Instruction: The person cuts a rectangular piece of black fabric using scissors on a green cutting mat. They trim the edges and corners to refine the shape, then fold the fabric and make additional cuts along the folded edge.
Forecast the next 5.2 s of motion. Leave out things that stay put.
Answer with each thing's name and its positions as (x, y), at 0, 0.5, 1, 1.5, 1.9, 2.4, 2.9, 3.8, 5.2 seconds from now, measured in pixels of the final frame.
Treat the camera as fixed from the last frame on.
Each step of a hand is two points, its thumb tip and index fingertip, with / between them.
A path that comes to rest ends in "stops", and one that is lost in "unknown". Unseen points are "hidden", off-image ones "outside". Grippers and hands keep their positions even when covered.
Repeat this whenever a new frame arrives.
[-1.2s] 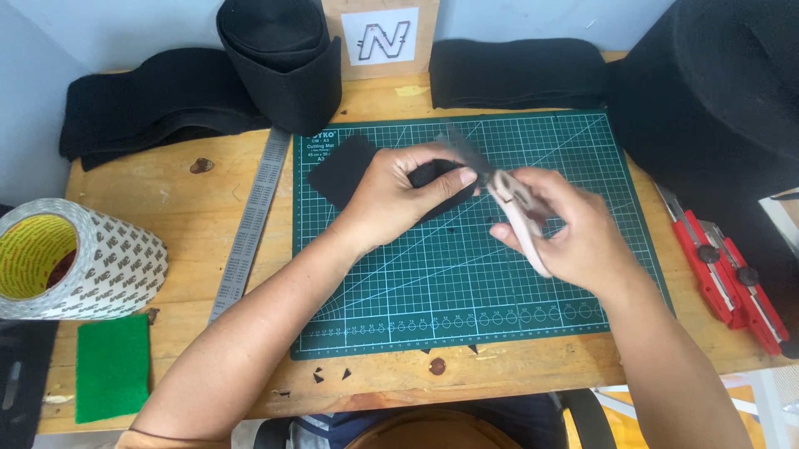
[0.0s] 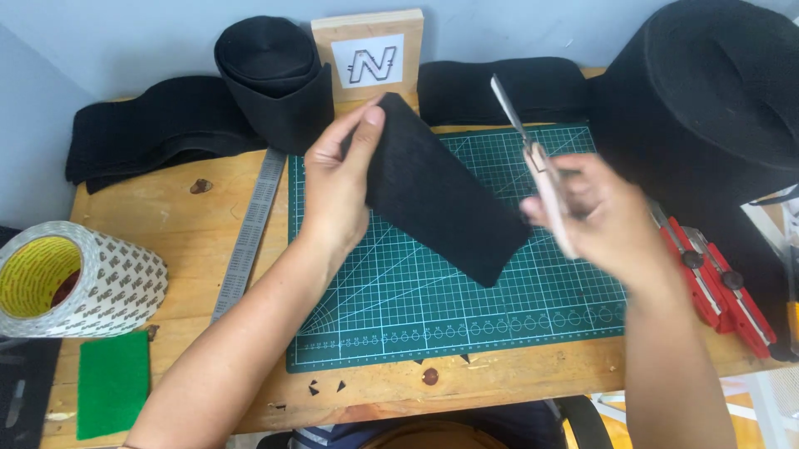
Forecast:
black rectangular fabric piece: (443, 193) (412, 192) (406, 190) (437, 151) (452, 162) (448, 229) (425, 201) (416, 192) (413, 191)
pale pink-handled scissors: (538, 165) (612, 192) (608, 197) (617, 197) stops
left hand: (377, 118)/(380, 97) (343, 107)/(347, 93) (342, 112)/(348, 93) (351, 128)/(355, 110) (333, 75)/(344, 58) (391, 220)/(374, 169) (344, 202)/(347, 188) (320, 187)/(327, 158) (316, 187)/(317, 180)
right hand: (528, 215)/(539, 170) (624, 228)/(648, 204) (600, 203)/(616, 183) (491, 161)/(498, 152) (506, 176)/(503, 158) (503, 198)/(495, 184) (504, 175)/(508, 160) (496, 169)/(494, 157) (500, 165)/(493, 150)

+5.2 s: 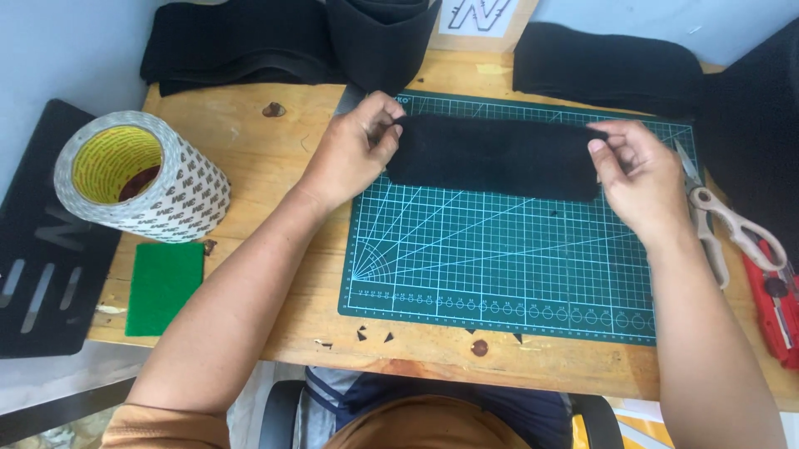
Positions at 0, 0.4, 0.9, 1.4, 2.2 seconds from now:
black rectangular fabric piece: (496, 156) (510, 145) (506, 139) stops
left hand: (399, 131)/(403, 123) (418, 141)/(411, 94) (410, 126)/(390, 140) (407, 128)/(398, 130) (402, 128)/(405, 107)
right hand: (594, 147)/(589, 130) (617, 129)/(618, 121) (618, 131)/(620, 121) (609, 135)/(613, 126) (600, 145)/(606, 133)

